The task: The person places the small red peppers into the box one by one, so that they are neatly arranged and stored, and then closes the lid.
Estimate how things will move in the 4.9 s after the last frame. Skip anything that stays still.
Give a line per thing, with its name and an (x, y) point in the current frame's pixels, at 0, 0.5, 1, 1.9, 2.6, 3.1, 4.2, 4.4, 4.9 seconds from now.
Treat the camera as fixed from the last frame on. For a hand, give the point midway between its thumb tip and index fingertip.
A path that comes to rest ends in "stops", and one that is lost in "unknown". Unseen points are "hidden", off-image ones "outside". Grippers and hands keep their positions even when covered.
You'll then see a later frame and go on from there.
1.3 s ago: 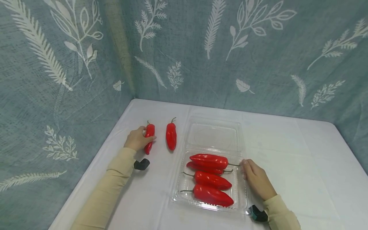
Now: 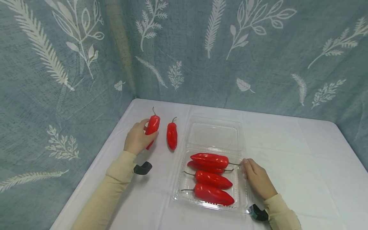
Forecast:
small red pepper: (152, 130) (163, 124) (172, 128) (206, 154) (213, 176) (213, 176) stops
left hand: (147, 127) (157, 124) (167, 128) (198, 156) (207, 177) (206, 176) (204, 172) (202, 167) (183, 140)

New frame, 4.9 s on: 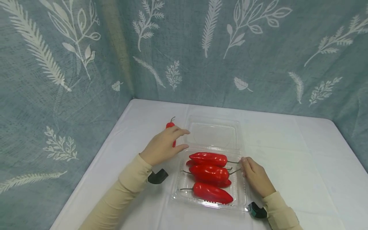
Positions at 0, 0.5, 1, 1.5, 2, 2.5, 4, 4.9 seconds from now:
small red pepper: (171, 131) (171, 131) (170, 135) (172, 134) (172, 132) (176, 128) (212, 163) (213, 189)
left hand: (181, 139) (164, 130) (165, 127) (164, 128) (165, 125) (170, 122) (205, 162) (206, 185)

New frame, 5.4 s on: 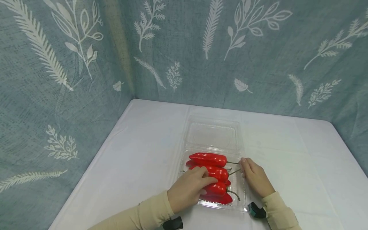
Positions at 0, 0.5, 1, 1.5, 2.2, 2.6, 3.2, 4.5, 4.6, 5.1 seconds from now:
clear plastic box's hinged lid: (212, 135) (212, 135) (212, 135) (212, 135) (209, 132) (209, 131) (212, 120) (212, 159) (211, 164) (209, 169)
left hand: (204, 184) (202, 183) (194, 174) (168, 139) (177, 130) (177, 128) (176, 120) (165, 166) (166, 170) (167, 178)
right hand: (232, 162) (232, 162) (232, 161) (232, 149) (226, 132) (226, 131) (232, 122) (242, 182) (242, 186) (237, 193)

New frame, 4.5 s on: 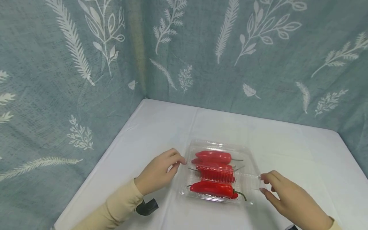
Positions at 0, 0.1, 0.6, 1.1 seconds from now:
clear plastic box's hinged lid: (220, 160) (219, 164) (217, 170) (217, 171)
left hand: (175, 162) (175, 167) (176, 175) (178, 174)
right hand: (250, 184) (249, 188) (243, 195) (243, 191)

